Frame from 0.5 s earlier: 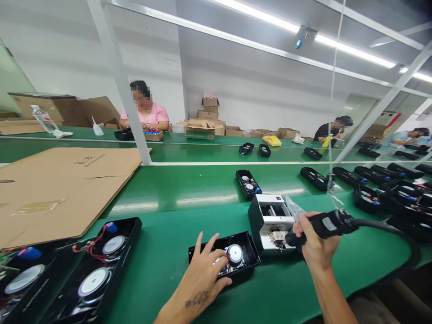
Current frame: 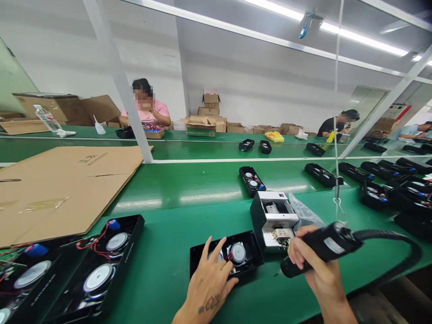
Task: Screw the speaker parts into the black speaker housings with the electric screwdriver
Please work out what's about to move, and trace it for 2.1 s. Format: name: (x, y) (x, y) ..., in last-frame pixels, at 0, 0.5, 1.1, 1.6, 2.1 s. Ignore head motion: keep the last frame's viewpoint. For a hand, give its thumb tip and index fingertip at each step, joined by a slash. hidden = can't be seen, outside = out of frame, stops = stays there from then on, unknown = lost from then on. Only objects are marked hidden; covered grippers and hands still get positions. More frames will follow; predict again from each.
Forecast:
black electric screwdriver: (321, 247) (299, 259) (289, 258) (289, 255) (277, 264)
right hand: (297, 239)/(299, 237) (276, 251)/(275, 251) (264, 252)/(266, 253) (264, 250)/(265, 251) (248, 258)/(253, 261)

